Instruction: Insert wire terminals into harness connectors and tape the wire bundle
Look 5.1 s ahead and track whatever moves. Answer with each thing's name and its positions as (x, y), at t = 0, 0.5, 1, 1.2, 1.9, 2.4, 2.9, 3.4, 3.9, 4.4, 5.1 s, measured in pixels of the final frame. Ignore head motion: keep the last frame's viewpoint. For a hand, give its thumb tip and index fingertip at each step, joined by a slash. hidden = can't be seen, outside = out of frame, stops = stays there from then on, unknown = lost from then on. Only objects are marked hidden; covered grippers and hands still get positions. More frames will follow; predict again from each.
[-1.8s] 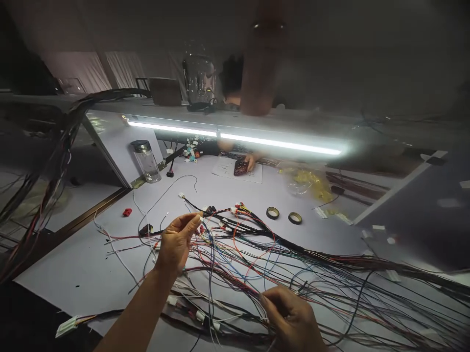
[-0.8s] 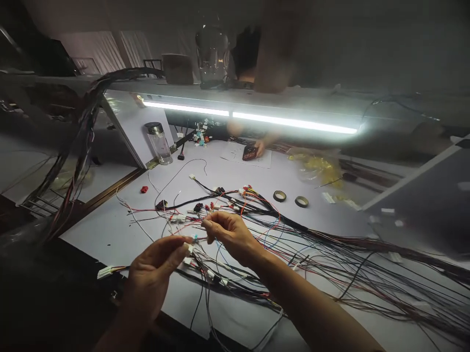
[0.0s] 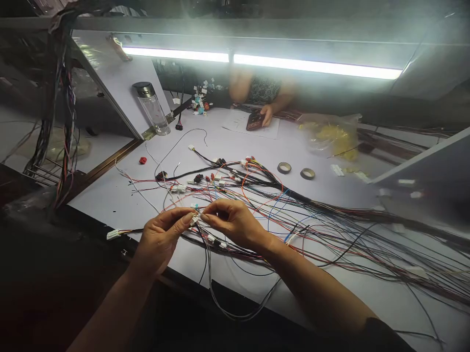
small white connector with looped wires: (195, 218) (181, 210) (181, 207) (184, 209) (192, 217) (193, 217) (202, 217) (190, 228) (216, 248) (213, 245) (196, 242)
dark blue wire with terminal: (205, 256) (185, 249) (191, 247) (196, 248) (208, 263) (209, 263) (216, 257) (211, 261) (221, 272) stops
left hand: (192, 217)/(193, 210) (178, 211)/(180, 203) (179, 209)/(180, 202) (182, 208)/(181, 202) (189, 214)/(188, 210) (189, 216)/(187, 213) (200, 216)/(197, 212) (186, 229)/(183, 222) (211, 252)/(214, 246) (209, 255)/(213, 252) (198, 247)/(190, 242)
right hand: (203, 218)/(203, 222) (205, 216)/(203, 220) (203, 214)/(203, 218) (203, 216)/(203, 220) (204, 222)/(203, 229) (206, 221)/(202, 226) (212, 220)/(210, 222) (233, 229)/(224, 227) (235, 256)/(221, 250) (223, 251)/(218, 248) (225, 257)/(218, 254)

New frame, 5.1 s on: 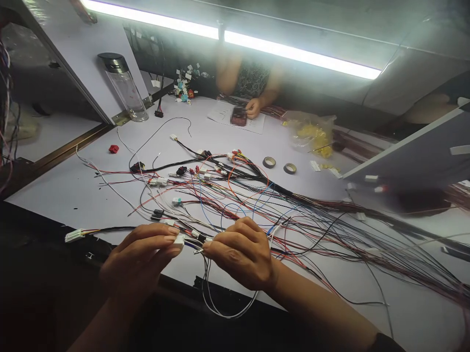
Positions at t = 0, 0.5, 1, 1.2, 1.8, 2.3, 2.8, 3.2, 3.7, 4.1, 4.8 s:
small white connector with looped wires: (179, 240) (168, 209) (179, 218) (183, 222) (191, 226) (195, 227) (197, 230) (198, 230) (195, 231) stops
dark blue wire with terminal: (205, 269) (199, 252) (194, 233) (198, 234) (205, 240) (208, 243) (209, 245) (210, 246) (206, 247) (209, 247) (205, 253)
left hand: (181, 245)/(172, 240) (161, 210)/(160, 208) (176, 220)/(170, 217) (180, 223)/(173, 220) (188, 228)/(183, 223) (192, 231)/(186, 225) (194, 233)/(189, 228) (195, 234)/(189, 229) (194, 236)/(189, 231) (195, 233)/(190, 228) (195, 234)/(194, 231)
right hand: (211, 254)/(204, 251) (188, 238)/(196, 245) (182, 228)/(195, 238) (187, 228)/(195, 234) (196, 228)/(200, 234) (203, 235)/(200, 236) (202, 236)/(200, 239) (203, 236)/(201, 240) (203, 237)/(200, 244) (201, 236)/(202, 239) (202, 240)/(201, 248)

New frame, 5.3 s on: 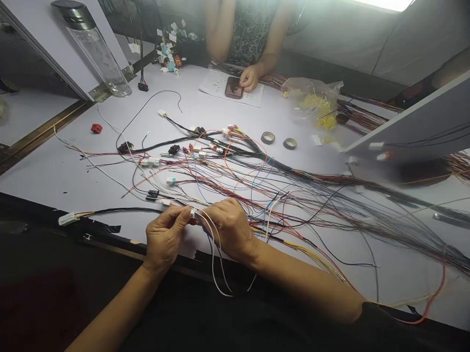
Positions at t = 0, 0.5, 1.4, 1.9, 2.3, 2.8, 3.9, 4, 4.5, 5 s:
small white connector with looped wires: (193, 213) (193, 212) (190, 211) (187, 210) (190, 218) (186, 215) (134, 196) (135, 196) (139, 195) (141, 195)
dark blue wire with terminal: (205, 229) (204, 228) (202, 227) (203, 224) (202, 224) (203, 223) (186, 214) (184, 216) (185, 222) (184, 221)
left hand: (190, 213)/(191, 210) (190, 213)/(190, 210) (187, 211)/(185, 208) (183, 212)/(180, 206) (185, 219)/(183, 213) (182, 212)/(181, 208) (135, 193)/(130, 192) (135, 193)/(130, 192) (137, 195)/(132, 193) (139, 191)/(134, 191)
right hand: (197, 217)/(198, 221) (195, 214)/(196, 220) (194, 214)/(197, 219) (193, 218)/(199, 224) (196, 230)/(201, 242) (205, 232)/(214, 251) (248, 235)/(247, 240) (249, 233)/(244, 235) (210, 157)/(209, 155) (208, 148)/(209, 150)

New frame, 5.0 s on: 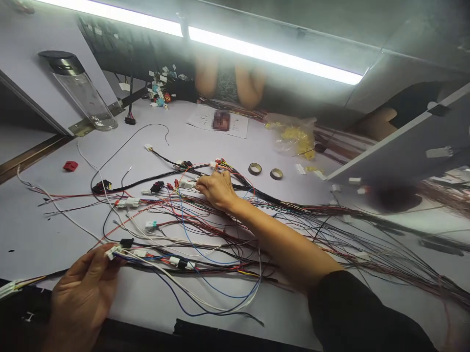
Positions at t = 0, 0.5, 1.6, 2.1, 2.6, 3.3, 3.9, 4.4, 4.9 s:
small white connector with looped wires: (113, 252) (115, 251) (116, 251) (117, 251) (115, 251) (116, 251) (116, 251) (118, 253) (101, 270)
dark blue wire with terminal: (165, 281) (166, 283) (164, 286) (159, 290) (155, 294) (155, 295) (154, 294) (165, 291) (155, 305)
left hand: (110, 250)/(106, 246) (114, 248)/(108, 245) (113, 250)/(110, 247) (118, 246)/(113, 245) (120, 244)/(113, 246) (120, 245)/(115, 245) (121, 244)/(116, 246) (114, 253)/(112, 247) (92, 272)/(98, 259)
right hand: (196, 186)/(197, 187) (195, 189)/(199, 194) (195, 189)/(201, 195) (197, 188)/(201, 194) (197, 189)/(200, 194) (196, 183)/(201, 191) (201, 178)/(205, 192) (202, 167)/(202, 178) (222, 234)/(217, 224)

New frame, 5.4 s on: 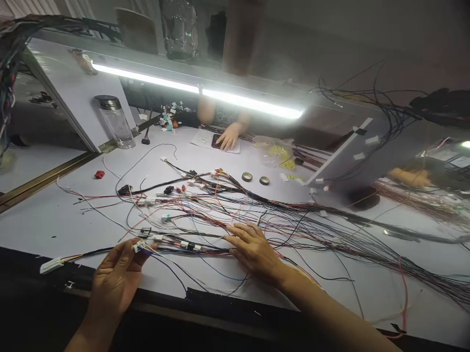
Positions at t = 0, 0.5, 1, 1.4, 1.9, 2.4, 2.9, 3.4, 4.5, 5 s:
small white connector with looped wires: (139, 246) (169, 248) (172, 248) (171, 262) (176, 266) (199, 256) (197, 265) (197, 260) stops
dark blue wire with terminal: (173, 271) (194, 275) (195, 275) (194, 288) (193, 286) hidden hidden hidden hidden hidden
left hand: (134, 243)/(135, 240) (166, 245)/(164, 240) (171, 243)/(169, 240) (169, 259)/(166, 255) (167, 265)/(170, 262) (195, 258)/(200, 255) (194, 265)/(199, 260) (193, 261)/(200, 257) (192, 257)/(198, 254) (192, 257)/(198, 253)
right hand: (231, 251)/(222, 240) (236, 262)/(230, 246) (283, 251)/(276, 242) (272, 248)/(263, 240) (234, 234)/(229, 232) (198, 235)/(199, 234) (203, 216)/(206, 219) (200, 227)/(203, 232) (217, 237)/(219, 240) (208, 239)/(209, 237)

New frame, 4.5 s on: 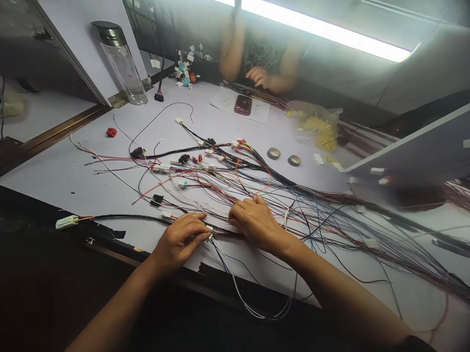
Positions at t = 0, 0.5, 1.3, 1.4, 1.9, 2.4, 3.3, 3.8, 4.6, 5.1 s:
small white connector with looped wires: (210, 236) (211, 236) (210, 233) (210, 233) (228, 231) (217, 225) (204, 240) (187, 234) (178, 228) (183, 227)
thin black wire with terminal: hidden hidden hidden hidden (245, 201) (242, 184) (190, 212) (193, 224) (197, 231) (200, 232)
left hand: (206, 236)/(212, 234) (205, 236)/(212, 234) (204, 236)/(210, 231) (204, 236)/(210, 231) (221, 233)/(227, 228) (213, 223)/(218, 221) (196, 248)/(203, 243) (182, 235)/(183, 226) (172, 226)/(174, 218) (178, 225)/(178, 216)
right hand: (234, 218)/(235, 221) (224, 220)/(225, 217) (236, 227)/(236, 222) (234, 225)/(235, 218) (245, 199)/(246, 202) (242, 185)/(241, 183) (189, 211)/(189, 217) (192, 226)/(191, 233) (201, 229)/(202, 231) (206, 232)/(205, 233)

